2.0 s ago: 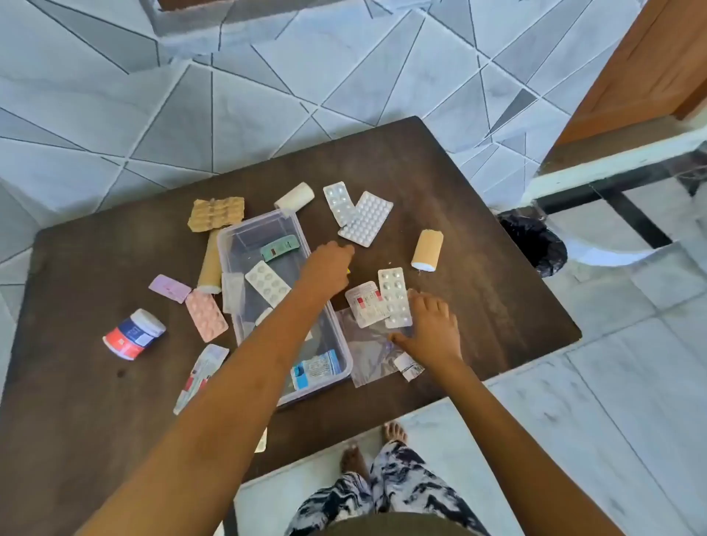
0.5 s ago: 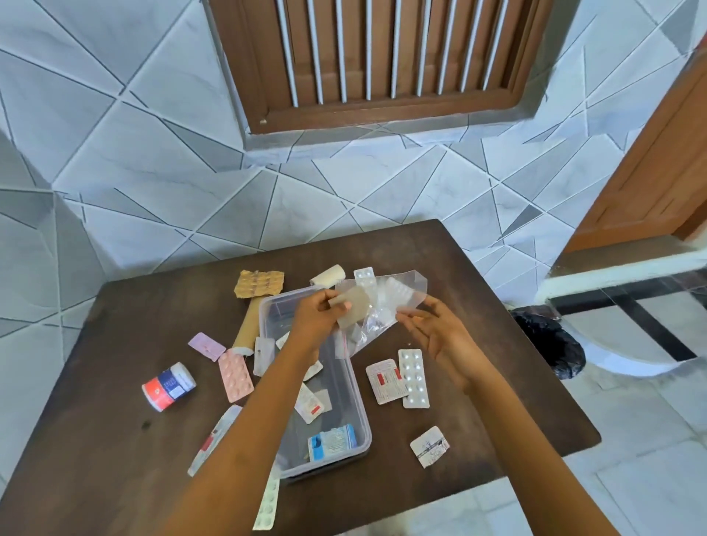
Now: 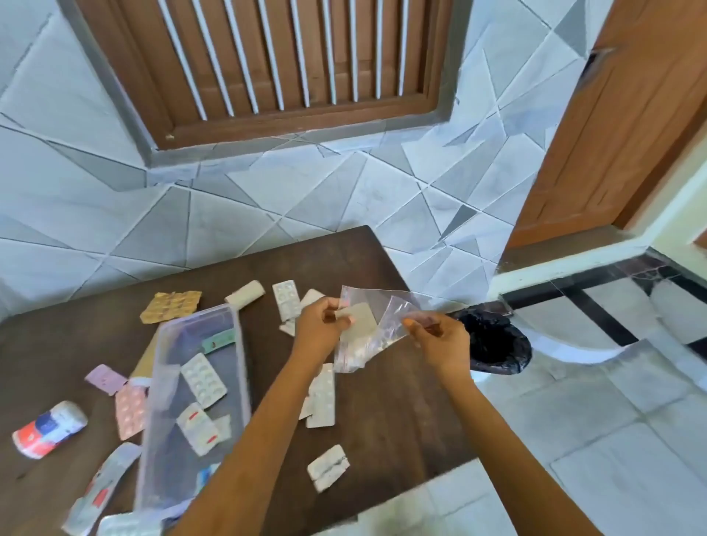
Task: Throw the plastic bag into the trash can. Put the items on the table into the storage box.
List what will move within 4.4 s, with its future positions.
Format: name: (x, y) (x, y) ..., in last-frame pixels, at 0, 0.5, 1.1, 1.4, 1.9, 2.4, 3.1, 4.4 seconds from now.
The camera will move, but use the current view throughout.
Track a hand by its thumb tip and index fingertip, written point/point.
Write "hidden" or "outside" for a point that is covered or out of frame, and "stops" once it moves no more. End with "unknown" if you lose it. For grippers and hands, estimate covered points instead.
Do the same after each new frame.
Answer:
clear plastic bag: (376, 324) (530, 294) (512, 297) (488, 326) (467, 358) hidden hidden hidden
beige square patch: (357, 323) (516, 292) (513, 288) (487, 323) (467, 357) (481, 311) hidden hidden
left hand: (350, 315)/(349, 307) (509, 286)/(500, 275) (504, 285)/(510, 284) (481, 320)/(482, 320) (468, 357)/(463, 356) (483, 316)/(474, 311) (544, 264)/(518, 246) (248, 498)/(186, 484)
right hand: (406, 321)/(403, 321) (552, 295)/(555, 301) (534, 290)/(527, 293) (505, 315)/(505, 316) (475, 348)/(470, 347) (500, 314)/(499, 312) (569, 258)/(562, 243) (301, 445)/(286, 402)

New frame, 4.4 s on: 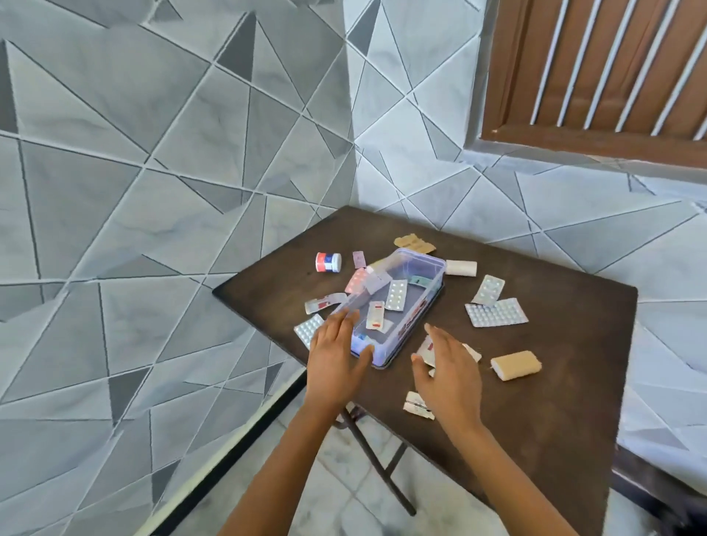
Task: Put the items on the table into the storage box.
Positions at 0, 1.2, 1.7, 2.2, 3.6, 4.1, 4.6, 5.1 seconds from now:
large pale green blister pack: (308, 330) (320, 337) (301, 324) (355, 315) (359, 326) stops
small torn blister pack: (419, 406) (417, 400) (423, 370) (380, 317) (386, 345) stops
long silver blister pack with red print: (325, 303) (325, 303) (325, 303) (325, 303) (331, 297) (370, 265) (374, 307) (373, 305)
square blister pack with red stripe: (426, 350) (426, 350) (426, 350) (426, 350) (429, 344) (427, 289) (393, 310) (396, 320)
left hand: (371, 344)/(356, 310) (314, 348)/(332, 325) (314, 308)/(316, 305) (356, 300)/(374, 298) (337, 296)/(337, 288) (373, 263)/(386, 242) (382, 292)/(395, 284) (370, 268)/(376, 272)
right hand: (415, 354)/(427, 325) (408, 395)/(438, 387) (422, 360)/(434, 364) (378, 319)/(386, 307) (423, 345)/(449, 340) (435, 281)/(452, 272) (405, 301)/(405, 295) (422, 301)/(428, 294)

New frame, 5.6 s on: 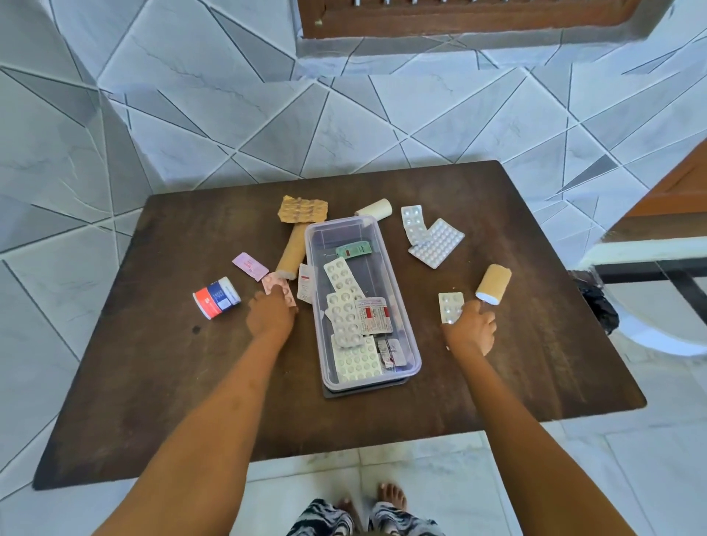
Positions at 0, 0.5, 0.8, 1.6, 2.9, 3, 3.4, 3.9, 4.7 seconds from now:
salmon pink blister pack: (278, 290) (275, 279) (329, 248) (324, 252) (337, 271) stops
white ten-pill blister pack: (451, 309) (440, 293) (384, 251) (362, 255) (368, 265) stops
long tan bandage roll: (293, 251) (293, 251) (293, 251) (293, 251) (295, 248) (293, 250) (304, 213) (324, 248) (324, 250)
short tan bandage roll: (494, 284) (494, 284) (494, 284) (494, 284) (482, 279) (466, 269) (377, 227) (351, 253) (344, 245)
left hand: (292, 303)/(277, 294) (282, 295)/(275, 290) (326, 268)/(324, 257) (328, 279)/(320, 264) (301, 267)/(285, 263) (298, 266)/(283, 265) (293, 221)/(276, 205) (338, 308)/(333, 296) (333, 272)/(327, 261)
right hand: (447, 326)/(472, 309) (450, 300)/(452, 302) (384, 252)/(399, 225) (355, 261)/(351, 239) (483, 283)/(494, 273) (474, 275)/(483, 264) (371, 238)/(388, 221) (362, 248)/(361, 253) (368, 289)/(365, 270)

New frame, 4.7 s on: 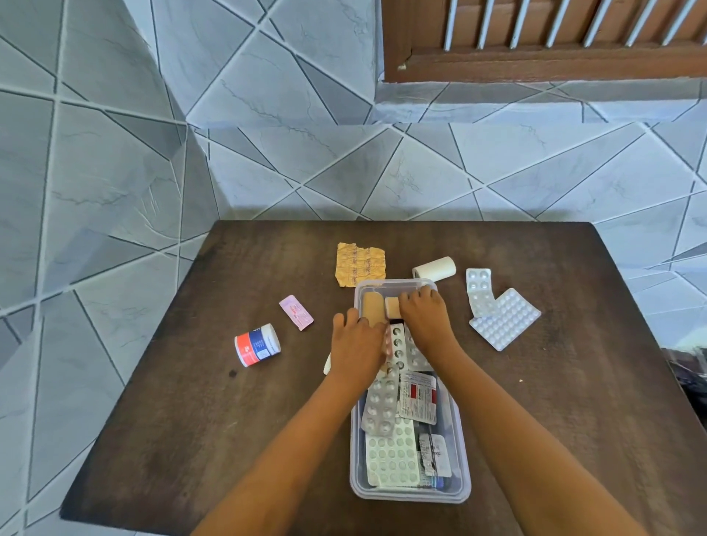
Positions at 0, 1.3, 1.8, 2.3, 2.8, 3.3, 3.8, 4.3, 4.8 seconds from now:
small white printed pill strip: (328, 365) (423, 347) (423, 369) stops
narrow silver blister pack: (479, 291) (479, 291) (492, 289) (487, 297) (437, 282) (377, 418) (383, 447) (385, 437) (385, 437)
large silver blister pack: (505, 319) (505, 319) (507, 316) (504, 314) (516, 296) (416, 428) (423, 451) (425, 439) (425, 439)
red, white and blue jar: (257, 345) (257, 345) (257, 345) (257, 345) (257, 345) (257, 345) (257, 345) (252, 346) (336, 296)
left hand: (380, 340)/(374, 325) (418, 347)/(417, 320) (488, 288)/(487, 275) (488, 294)/(496, 260) (437, 257)/(434, 254) (373, 390)/(378, 371) (371, 397)/(381, 383) (299, 336)/(301, 317) (342, 314)/(331, 284)
right hand: (416, 362)/(415, 341) (460, 346)/(465, 325) (503, 326)/(536, 305) (499, 328)/(540, 288) (533, 277)/(535, 280) (409, 383)/(404, 361) (411, 428)/(405, 385) (394, 376)/(397, 344) (432, 355)/(448, 313)

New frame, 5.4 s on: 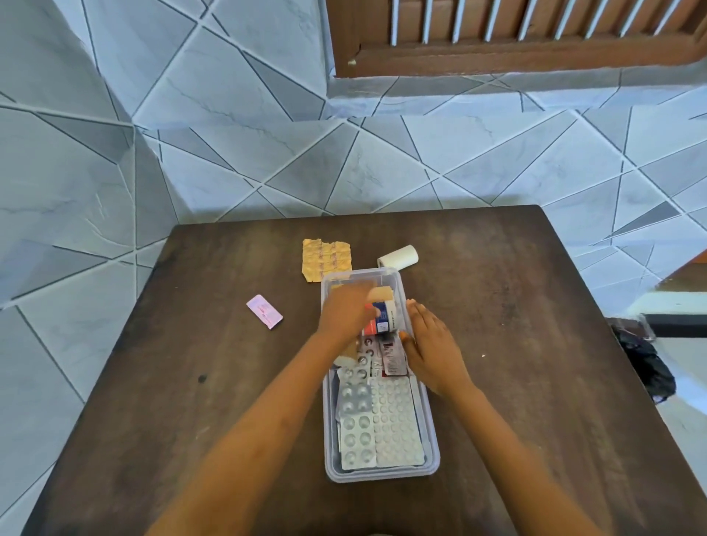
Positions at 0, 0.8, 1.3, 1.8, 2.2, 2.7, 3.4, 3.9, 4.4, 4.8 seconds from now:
small lilac-pink pill strip: (264, 311) (281, 310) (330, 294) (337, 351) (343, 396) stops
white gauze roll: (398, 259) (388, 264) (392, 272) (373, 350) (379, 345) stops
golden foil pill strip: (326, 260) (326, 260) (326, 260) (326, 260) (326, 260) (328, 257) (332, 268) (376, 406) (390, 415) (345, 398)
left hand: (373, 306)/(373, 281) (279, 313)/(278, 302) (333, 297)/(335, 290) (344, 375)/(348, 359) (324, 327)/(337, 323) (325, 265)/(307, 260) (316, 281)/(301, 248) (359, 418)/(351, 370) (360, 418)/(362, 399) (325, 409)/(326, 392)
right hand: (403, 331)/(409, 301) (396, 270)/(392, 246) (383, 286)/(398, 270) (393, 374)/(389, 357) (393, 333)/(399, 294) (383, 308)/(396, 275) (400, 354)/(407, 317) (415, 403)/(419, 363) (415, 417)/(423, 373) (417, 408)/(402, 385)

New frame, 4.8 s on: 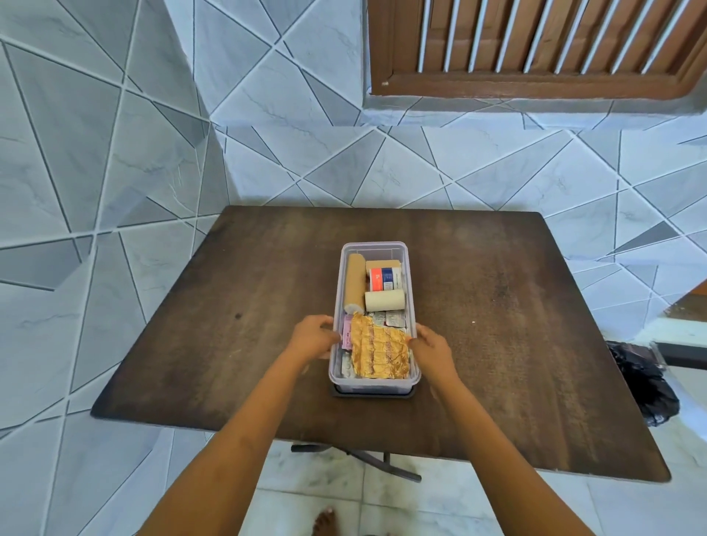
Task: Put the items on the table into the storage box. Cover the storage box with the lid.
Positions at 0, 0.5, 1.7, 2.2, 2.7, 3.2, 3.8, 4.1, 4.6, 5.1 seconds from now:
clear plastic storage box: (374, 318) (293, 298) (351, 299) (351, 299) (351, 299) (351, 299) hidden hidden hidden hidden
dark grey box lid: (374, 396) (374, 396) (418, 326) (388, 246) (349, 295) (349, 300) (351, 295) (355, 296) (356, 299) (355, 306)
left hand: (337, 336)/(338, 327) (259, 311)/(258, 308) (313, 317)/(313, 310) (388, 254)/(392, 262) (319, 270)/(321, 265) (319, 277)/(314, 271) (318, 270)/(316, 264) (323, 273)/(319, 265) (336, 233)/(340, 240) (338, 226)/(342, 238)
right hand: (410, 342)/(400, 326) (322, 321)/(320, 306) (428, 335)/(462, 335) (398, 285)/(423, 261) (389, 308)/(404, 286) (383, 309)/(388, 304) (380, 290)/(392, 283) (384, 286)/(391, 284) (386, 266)/(388, 270) (389, 233)/(379, 240)

